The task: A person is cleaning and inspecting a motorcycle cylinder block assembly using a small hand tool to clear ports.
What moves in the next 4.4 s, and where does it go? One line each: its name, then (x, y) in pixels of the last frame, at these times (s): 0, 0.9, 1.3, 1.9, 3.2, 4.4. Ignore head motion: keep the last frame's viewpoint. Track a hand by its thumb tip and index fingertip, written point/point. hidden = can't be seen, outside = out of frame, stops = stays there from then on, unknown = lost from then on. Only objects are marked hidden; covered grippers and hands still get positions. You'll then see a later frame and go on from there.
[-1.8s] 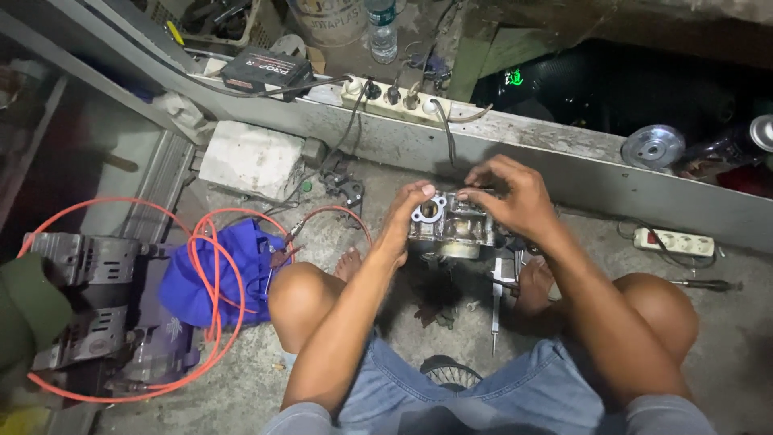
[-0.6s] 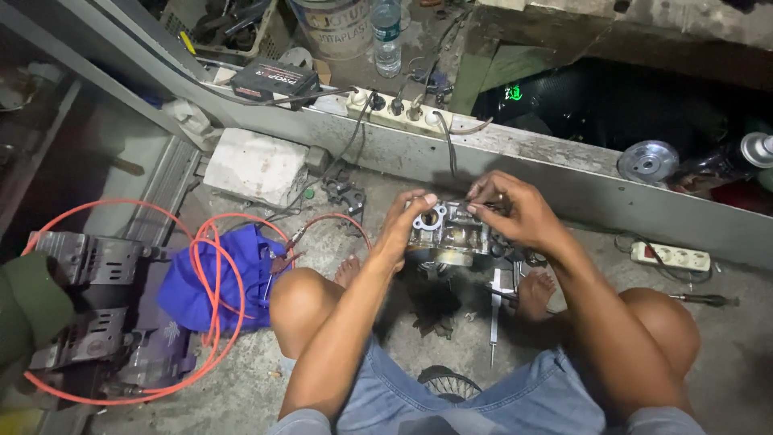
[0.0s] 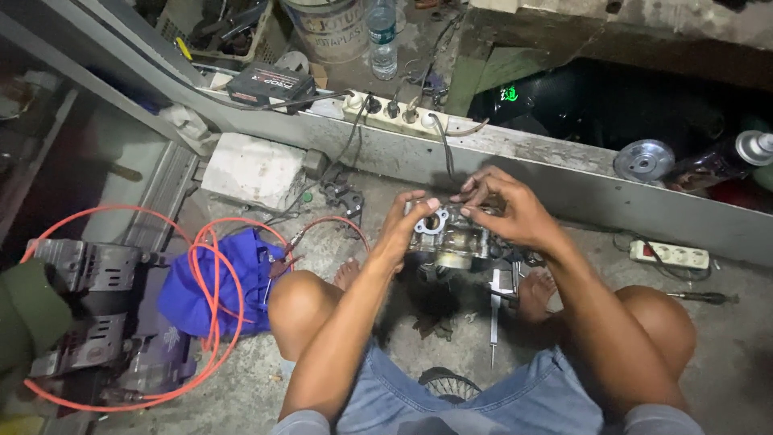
metal motorcycle cylinder block: (449, 236) (447, 230) (447, 233) (448, 233) (451, 229) (441, 207)
left hand: (435, 199)/(422, 192) (432, 197)/(422, 186) (437, 205)/(422, 189) (434, 208)/(419, 190) (437, 200)/(420, 185) (417, 193)/(402, 174)
right hand: (464, 213)/(472, 205) (464, 210)/(475, 204) (454, 215)/(465, 208) (453, 212)/(462, 208) (462, 204)/(470, 199) (462, 183)/(473, 160)

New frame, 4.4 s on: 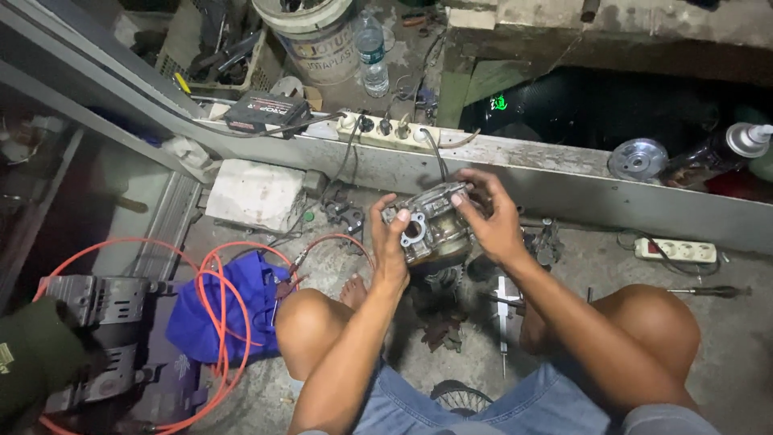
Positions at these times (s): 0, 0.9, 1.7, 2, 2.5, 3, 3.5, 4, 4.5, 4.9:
left hand: (409, 212)/(395, 194) (419, 211)/(397, 193) (426, 200)/(408, 194) (429, 191)/(416, 198) (419, 194)/(404, 195) (413, 197)/(402, 197) (408, 200)/(398, 199) (427, 210)/(408, 195) (421, 215)/(397, 192) (422, 215)/(394, 189)
right hand: (453, 199)/(463, 175) (454, 196)/(454, 183) (462, 190)/(463, 185) (458, 192)/(456, 189) (455, 199)/(450, 183) (452, 214)/(450, 182) (454, 208)/(449, 184) (461, 201)/(461, 180) (456, 202)/(453, 180) (456, 208)/(453, 178)

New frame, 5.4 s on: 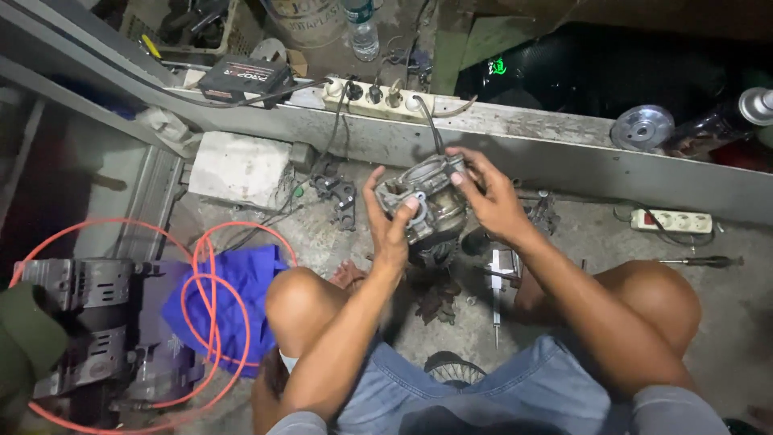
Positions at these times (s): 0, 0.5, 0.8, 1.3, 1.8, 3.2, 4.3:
metal motorcycle cylinder block: (425, 202) (423, 201) (420, 201) (409, 201) (423, 198) (435, 211) (427, 204)
left hand: (422, 201)/(385, 165) (422, 209)/(382, 174) (414, 211)/(371, 172) (414, 229)/(360, 177) (426, 209)/(377, 170) (426, 210)/(388, 179) (427, 204)/(382, 178)
right hand: (451, 174)/(445, 152) (446, 175)/(443, 152) (442, 178)/(440, 152) (437, 176)/(432, 152) (449, 160)/(448, 147) (458, 171)/(457, 168) (456, 162)/(456, 158)

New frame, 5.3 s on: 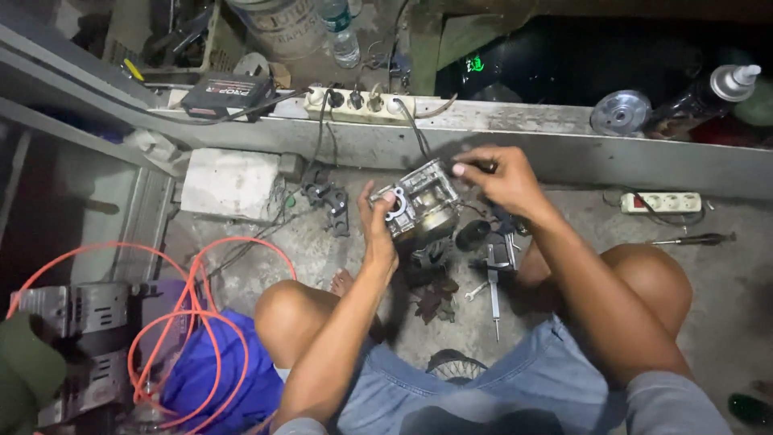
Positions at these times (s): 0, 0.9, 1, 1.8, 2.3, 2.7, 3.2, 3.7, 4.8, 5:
metal motorcycle cylinder block: (418, 204) (416, 206) (417, 204) (423, 208) (429, 210) (417, 210) (416, 213) (420, 212) (421, 220) (420, 213)
small thin metal scraper tool: (479, 166) (463, 177) (464, 179) (468, 179) (472, 182) (462, 176) (462, 182) (477, 182) (476, 201) (478, 180)
left hand: (387, 195)/(368, 182) (409, 203)/(369, 171) (407, 203)/(368, 174) (416, 205)/(374, 176) (418, 209)/(377, 179) (406, 197)/(372, 179) (394, 196)/(366, 178) (389, 201)/(388, 173) (385, 201)/(413, 176) (385, 197)/(404, 170)
right hand: (456, 176)/(453, 164) (442, 184)/(449, 164) (442, 185)/(449, 164) (444, 178)/(454, 168) (446, 182)/(458, 171) (443, 183)/(448, 165) (443, 201)/(444, 168) (448, 182)/(456, 176) (455, 235)/(454, 191) (452, 187)/(458, 179)

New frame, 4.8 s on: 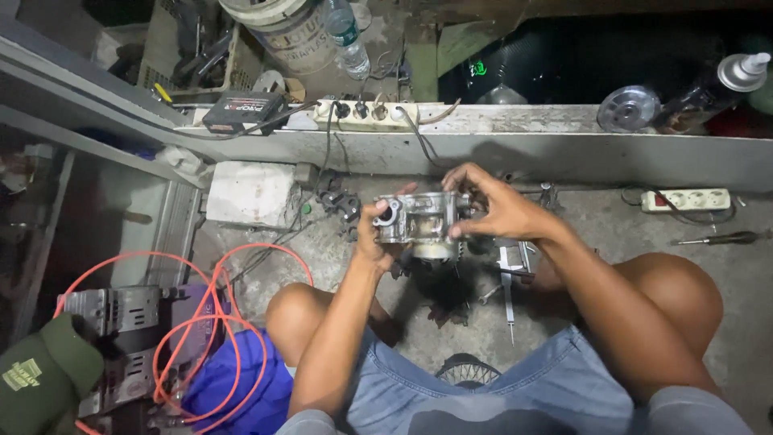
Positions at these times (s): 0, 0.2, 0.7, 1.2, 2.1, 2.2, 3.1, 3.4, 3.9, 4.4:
small thin metal scraper tool: (471, 202) (474, 182) (458, 190) (456, 188) stops
left hand: (385, 205)/(413, 180) (385, 201)/(405, 174) (383, 203)/(385, 176) (386, 200)/(372, 176) (383, 199)/(379, 178) (381, 199)/(379, 180) (382, 198)/(378, 182) (382, 198)/(380, 181) (380, 195)/(379, 182) (377, 193)/(388, 180)
right hand: (450, 235)/(450, 193) (448, 189)/(454, 182) (445, 212)/(448, 181) (437, 224)/(431, 183) (438, 197)/(438, 177) (434, 224)/(434, 183) (435, 220)/(433, 180) (437, 205)/(438, 178) (433, 222)/(433, 181) (436, 218)/(433, 176)

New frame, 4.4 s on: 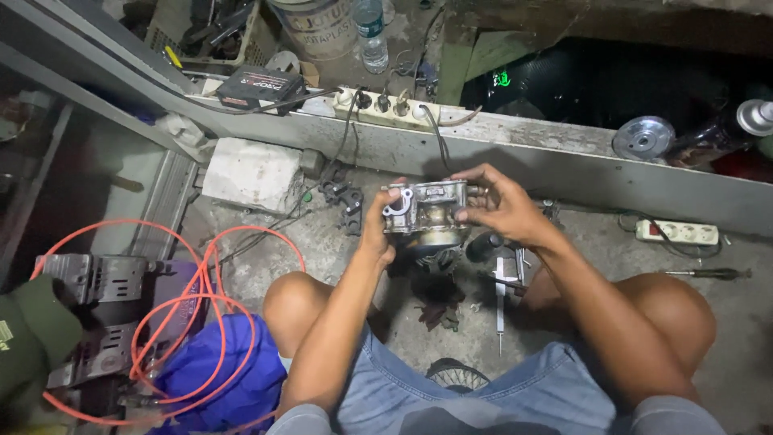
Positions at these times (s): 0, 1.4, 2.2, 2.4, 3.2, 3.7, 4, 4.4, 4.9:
metal motorcycle cylinder block: (426, 213) (433, 221) (438, 223) (439, 219) (438, 213) (441, 213) (444, 224) (445, 222) (450, 220)
left hand: (399, 189)/(408, 177) (404, 194)/(429, 183) (413, 202)/(414, 182) (412, 201)/(410, 180) (413, 195)/(407, 177) (421, 198)/(409, 175) (427, 199)/(420, 180) (397, 169)/(410, 179) (447, 206)/(437, 187)
right hand: (457, 221)/(459, 178) (460, 196)/(469, 193) (456, 192)/(475, 192) (453, 209)/(463, 193) (461, 189)/(462, 177) (438, 204)/(454, 159) (448, 214)/(439, 194) (452, 208)/(449, 185) (455, 203)/(459, 192)

